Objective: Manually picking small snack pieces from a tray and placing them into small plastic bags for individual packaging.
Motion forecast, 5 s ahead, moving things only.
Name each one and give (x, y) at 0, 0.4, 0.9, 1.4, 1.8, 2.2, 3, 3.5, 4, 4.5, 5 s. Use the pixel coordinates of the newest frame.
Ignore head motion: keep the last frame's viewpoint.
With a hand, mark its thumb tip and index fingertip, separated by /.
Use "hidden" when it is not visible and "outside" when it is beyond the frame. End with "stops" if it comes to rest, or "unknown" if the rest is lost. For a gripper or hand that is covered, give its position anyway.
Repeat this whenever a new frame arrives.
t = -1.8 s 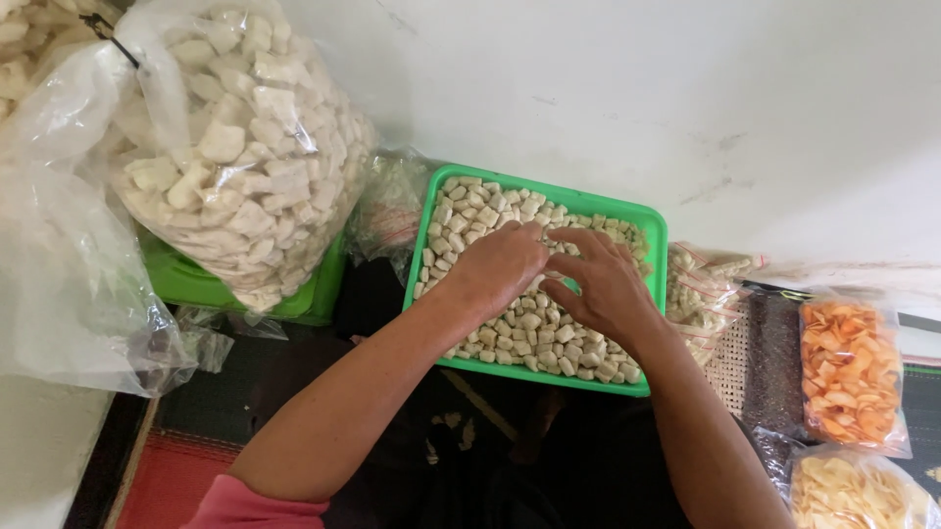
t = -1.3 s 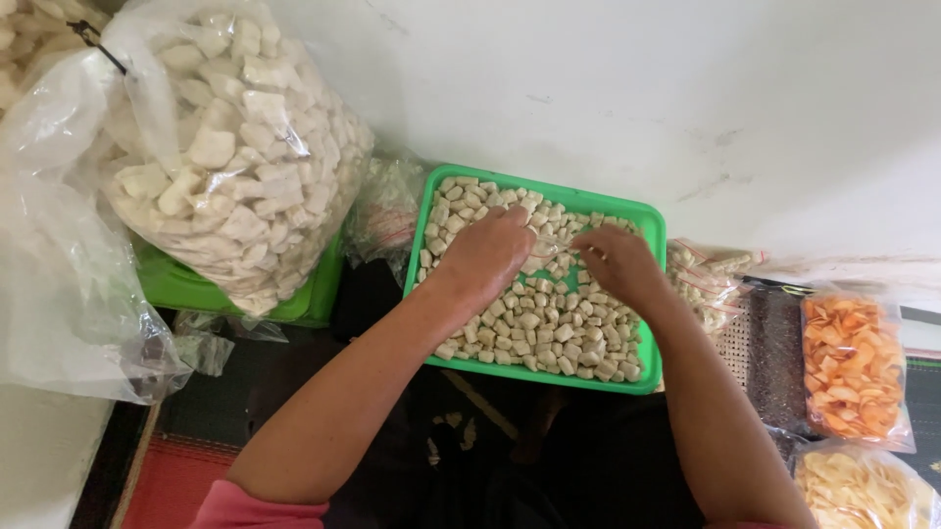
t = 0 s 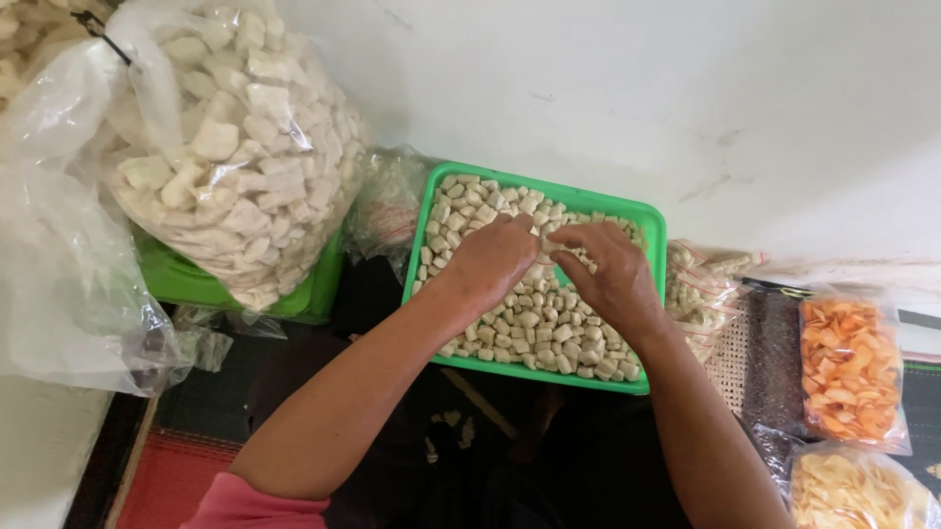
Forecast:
right hand: (554, 252)/(550, 237) (575, 257)/(543, 252) (583, 249)/(576, 234) (585, 225)/(585, 209) (552, 241)/(547, 234) (571, 246)/(550, 243) (625, 285)/(614, 273) (579, 270)/(576, 258) (565, 251)/(559, 241) (570, 256)/(557, 243) (613, 245)/(606, 232)

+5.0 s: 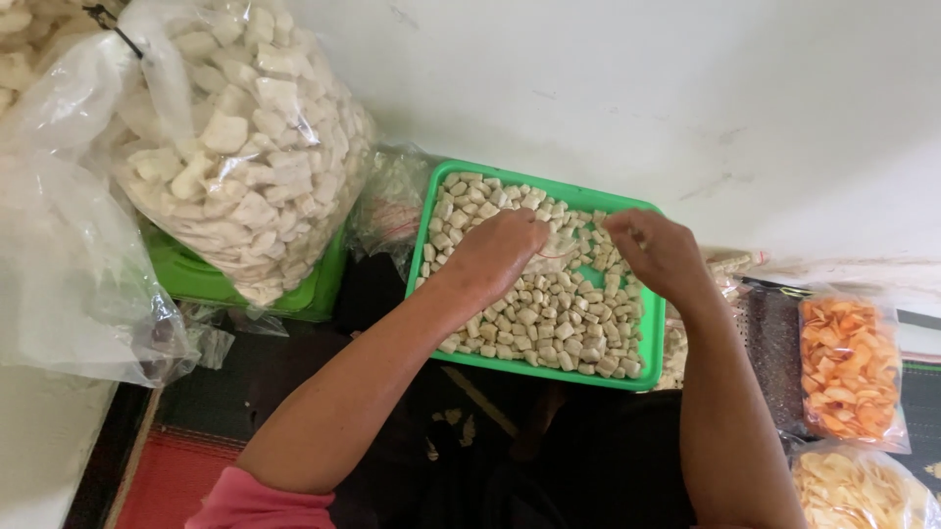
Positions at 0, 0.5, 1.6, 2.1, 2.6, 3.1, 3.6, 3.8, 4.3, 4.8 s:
right hand: (614, 240)/(606, 227) (586, 286)/(585, 273) (586, 252)/(566, 255) (581, 285)/(576, 273) (596, 229)/(590, 214) (566, 238)/(553, 237) (585, 267)/(582, 263) (568, 280)/(571, 273) (596, 233)/(592, 218) (557, 238)/(548, 241)

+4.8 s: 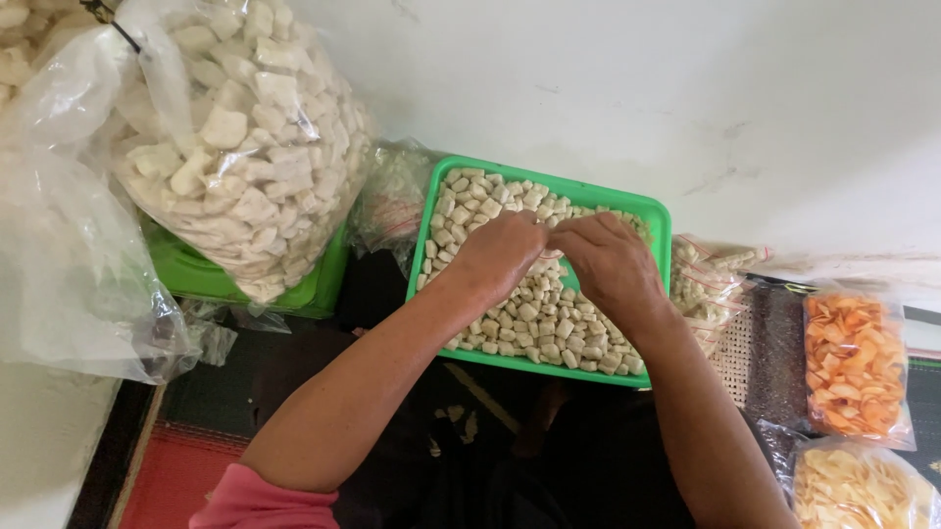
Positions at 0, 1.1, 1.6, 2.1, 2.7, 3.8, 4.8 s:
small clear zip bag of snack pieces: (547, 260) (549, 234) (551, 238) (546, 260) (545, 259) (558, 263) (750, 267)
left hand: (519, 246)/(530, 250) (516, 229)/(522, 237) (513, 232)/(520, 240) (520, 242)/(531, 248) (516, 243)/(529, 246) (549, 249)/(548, 250) (514, 254)/(515, 253)
right hand: (560, 240)/(551, 243) (559, 276)/(564, 272) (561, 260)/(557, 250) (562, 244)/(553, 238) (552, 265)/(559, 246) (568, 249)/(571, 231) (797, 258)/(788, 260)

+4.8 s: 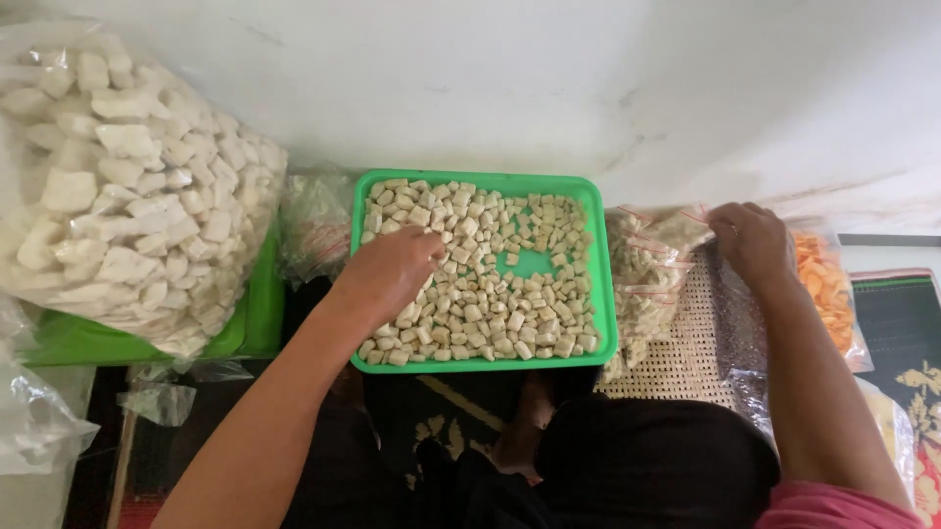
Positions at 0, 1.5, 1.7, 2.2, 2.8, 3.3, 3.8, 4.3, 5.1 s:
small empty clear zip bag: hidden hidden hidden hidden hidden (433, 222) (471, 252) (466, 244) (462, 255)
left hand: (430, 266)/(432, 263) (323, 236)/(321, 219) (319, 225)/(319, 221) (314, 242)/(317, 216) (320, 247)/(317, 227) (428, 251)/(432, 200) (477, 263)/(466, 257) (475, 224)/(451, 230) (454, 237)/(452, 218)
right hand: (719, 218)/(712, 221) (650, 194)/(637, 190) (631, 189)/(618, 182) (585, 196)/(569, 187) (578, 207)/(566, 198) (518, 224)/(509, 206) (482, 251)/(475, 244) (457, 269)/(471, 218) (479, 242)/(464, 234)

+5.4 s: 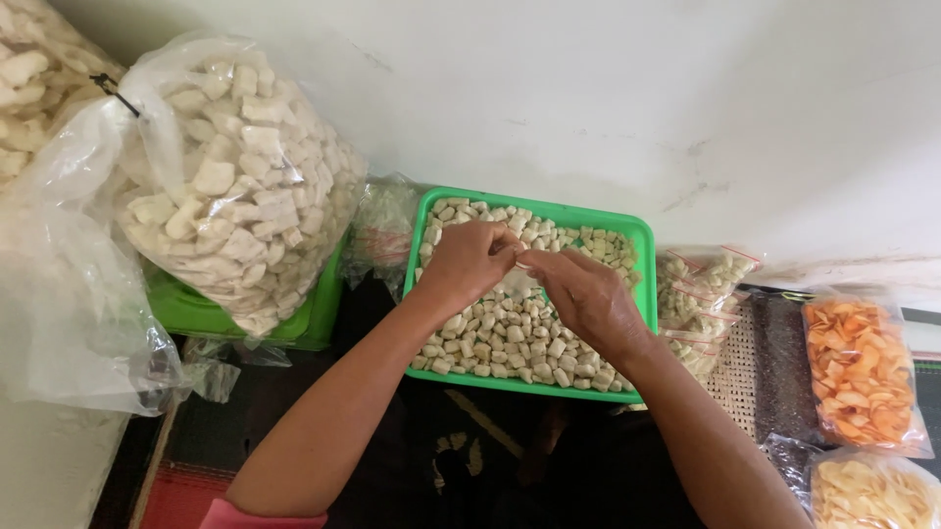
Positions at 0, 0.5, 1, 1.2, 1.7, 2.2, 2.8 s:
small empty clear zip bag: (518, 278) (512, 279) (522, 300) (518, 297) (506, 308) (512, 290) (561, 262)
left hand: (515, 250)/(518, 252) (517, 249)/(490, 279) (515, 286)/(518, 269) (521, 280)/(512, 287) (516, 287)/(507, 298) (533, 260)/(516, 279) (530, 284)/(525, 291)
right hand: (545, 268)/(522, 257) (526, 285)/(515, 277) (541, 277)/(534, 273) (539, 278)/(532, 273) (531, 286)/(524, 285) (535, 300)/(535, 293) (589, 264)/(584, 258)

